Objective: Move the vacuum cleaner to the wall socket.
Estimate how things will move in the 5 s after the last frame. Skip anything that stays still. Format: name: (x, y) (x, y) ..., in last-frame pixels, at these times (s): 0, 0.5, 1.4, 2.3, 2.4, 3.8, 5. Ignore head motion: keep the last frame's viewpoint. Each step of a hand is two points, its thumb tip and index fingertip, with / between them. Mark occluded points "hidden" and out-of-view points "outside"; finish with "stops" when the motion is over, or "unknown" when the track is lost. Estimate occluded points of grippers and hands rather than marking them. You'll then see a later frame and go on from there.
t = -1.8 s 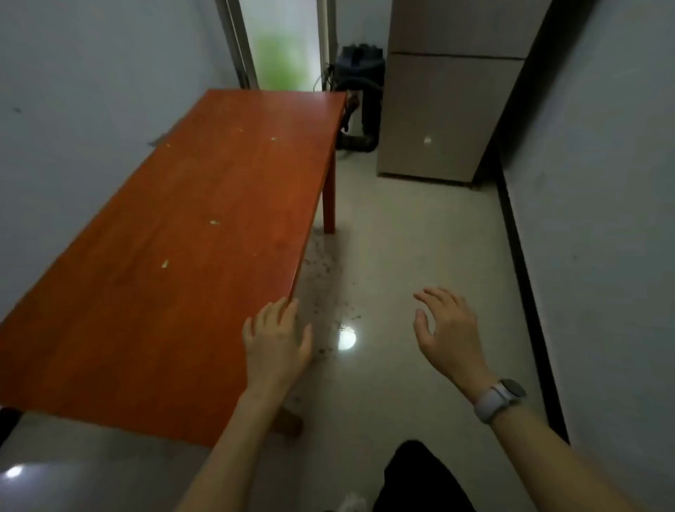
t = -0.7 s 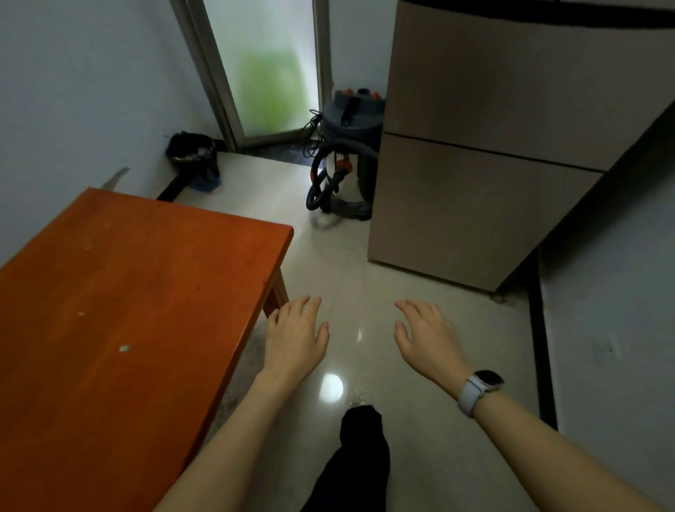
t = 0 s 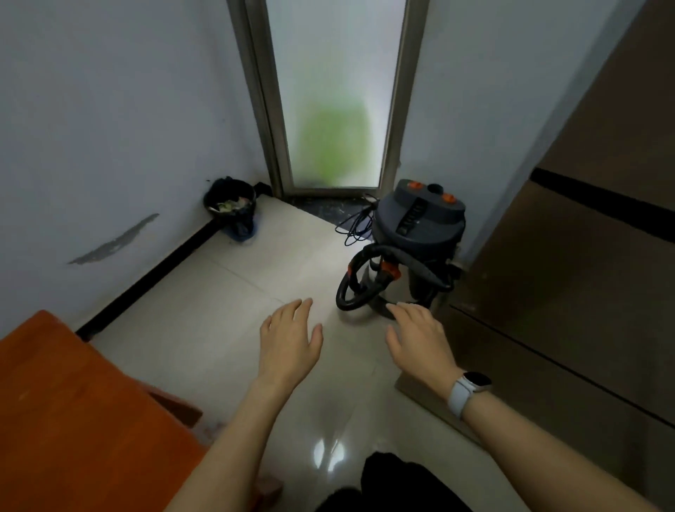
grey canister vacuum cleaner with orange knobs: (419, 227) (419, 227) (410, 221) (378, 244) (370, 249) (332, 397) outside
left hand: (315, 320)/(305, 295) (275, 210)/(267, 200) (383, 169)/(392, 166) (368, 202)/(380, 205) (361, 207)/(375, 210) (365, 366)/(384, 384) outside
right hand: (386, 318)/(386, 295) (329, 198)/(332, 191) (402, 200)/(421, 207) (365, 220)/(369, 236) (359, 224)/(362, 242) (327, 364)/(321, 394) outside

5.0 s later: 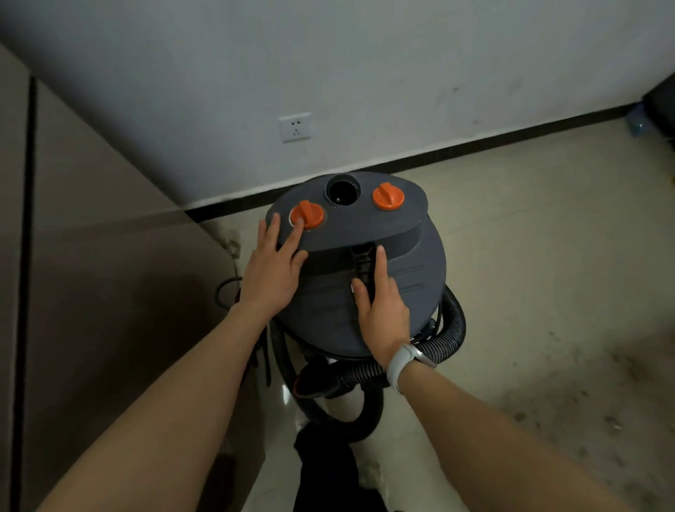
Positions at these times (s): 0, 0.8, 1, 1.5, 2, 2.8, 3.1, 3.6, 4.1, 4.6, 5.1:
grey canister vacuum cleaner with orange knobs: (356, 264) (339, 198) (341, 196) (343, 204) stops
left hand: (303, 247)/(295, 212) (337, 223)/(316, 193) (378, 245)/(351, 216) (381, 266)/(372, 233) (379, 285)/(378, 265) (388, 298)/(385, 286) (386, 300)/(384, 287) (385, 294)/(381, 288) (387, 293)/(381, 290) (383, 296)/(380, 291) (361, 276)/(357, 280)
right hand: (355, 278)/(382, 242) (402, 239)/(408, 222) (421, 268)/(422, 265) (407, 282)/(404, 273) (399, 289)/(402, 278) (404, 279)/(407, 286) (407, 280)/(412, 288) (411, 280)/(413, 286) (426, 272)/(421, 274) (433, 283)/(426, 274) (407, 292)/(397, 277)

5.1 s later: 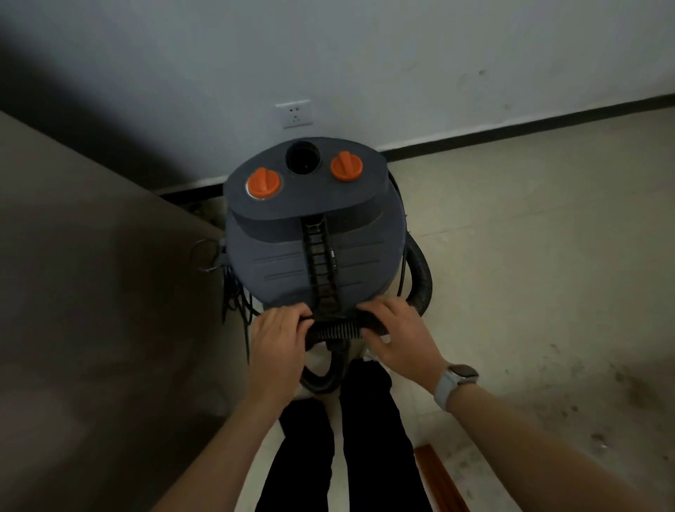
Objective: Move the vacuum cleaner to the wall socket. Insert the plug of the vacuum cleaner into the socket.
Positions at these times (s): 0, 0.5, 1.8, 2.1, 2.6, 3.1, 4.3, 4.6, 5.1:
black power plug with cord: (369, 318) (235, 186) outside outside outside outside (295, 122) (296, 117) (294, 110)
left hand: (308, 315)/(309, 314) (151, 209)/(155, 207) (301, 70)/(283, 62) (300, 73)/(279, 66) (384, 21)/(367, 7) (433, 16)/(420, 27) (304, 153)/(300, 155) (302, 147)/(299, 149) (298, 144)/(294, 144)
right hand: (362, 328)/(359, 307) (223, 198)/(230, 178) outside outside outside outside (294, 127)/(289, 140) (292, 121)/(289, 130) (290, 116)/(291, 123)

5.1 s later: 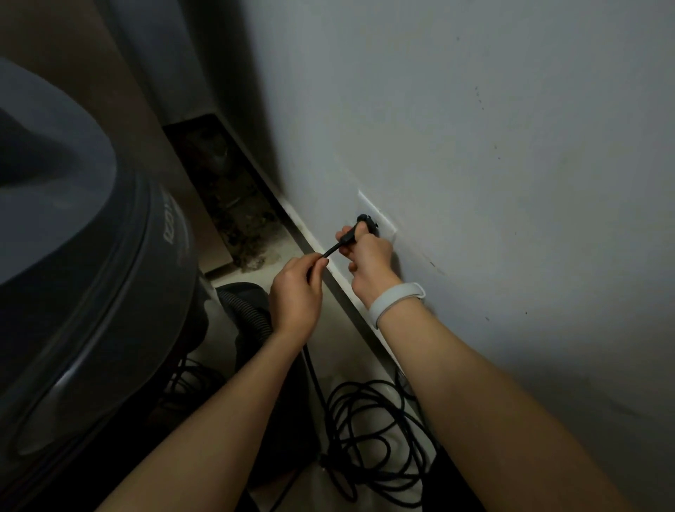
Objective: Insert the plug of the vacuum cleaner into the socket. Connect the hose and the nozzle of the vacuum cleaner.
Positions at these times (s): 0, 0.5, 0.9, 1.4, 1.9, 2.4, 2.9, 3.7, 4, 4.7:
black ribbed vacuum hose with handle: (245, 311) (245, 311) (245, 311) (245, 311) (245, 311) (245, 311) (245, 311) outside outside outside
left hand: (321, 258)/(323, 255) (323, 255)/(326, 251) (320, 253)/(321, 246) (319, 235)/(321, 233) (321, 253)/(318, 245) (312, 295)/(295, 240) unknown
right hand: (359, 227)/(345, 230) (362, 227)/(347, 230) (361, 226)/(349, 228) (359, 227)/(347, 227) (366, 230)/(349, 238) (355, 245)/(372, 234) unknown

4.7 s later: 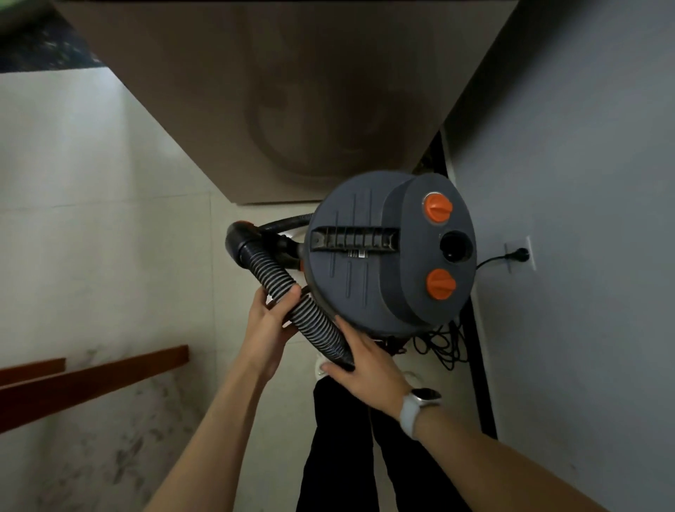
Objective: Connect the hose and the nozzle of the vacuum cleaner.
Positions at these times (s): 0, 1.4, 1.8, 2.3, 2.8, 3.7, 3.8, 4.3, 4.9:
black ribbed vacuum hose with handle: (306, 315) (386, 393) (380, 379) (381, 387) (371, 380) (386, 365) (386, 360) (413, 338) (418, 346)
left hand: (300, 289)/(293, 281) (423, 456)/(390, 410) (397, 428)/(369, 398) (394, 423)/(374, 401) (382, 414)/(364, 393) (391, 402)/(373, 384) (397, 400)/(375, 386) (422, 376)/(408, 379) (400, 417)/(367, 419)
right hand: (321, 360)/(335, 309) (438, 431)/(424, 393) (446, 356)/(442, 331) (403, 350)/(389, 326) (391, 350)/(378, 322) (421, 329)/(418, 320) (422, 341)/(421, 336) (445, 404)/(431, 396) (462, 351)/(457, 348)

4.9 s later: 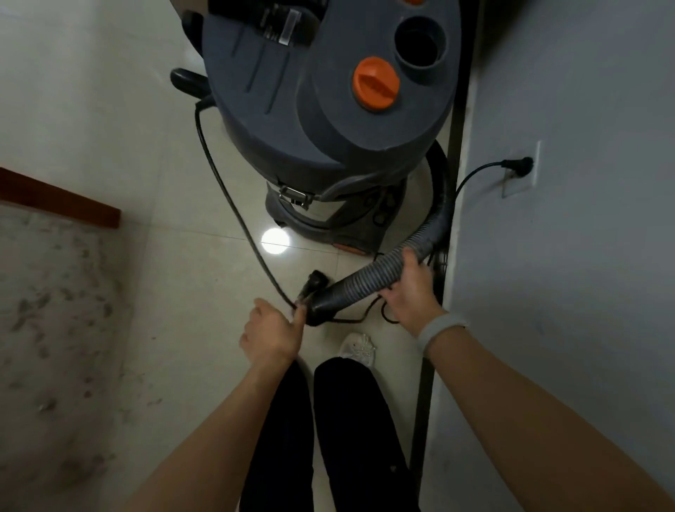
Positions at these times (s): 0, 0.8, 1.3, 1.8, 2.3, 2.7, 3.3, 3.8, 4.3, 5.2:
black ribbed vacuum hose with handle: (374, 277) (418, 260) (472, 196) outside outside outside (28, 177) (25, 240) outside outside
left hand: (300, 306)/(262, 302) (358, 332)/(340, 265) (463, 287)/(447, 232) outside outside outside outside/(29, 112) outside outside outside
right hand: (402, 246)/(401, 250) (461, 210)/(445, 220) (519, 121)/(486, 138) outside outside outside (58, 211)/(45, 149) (73, 243)/(125, 197) (15, 183)/(60, 235) outside

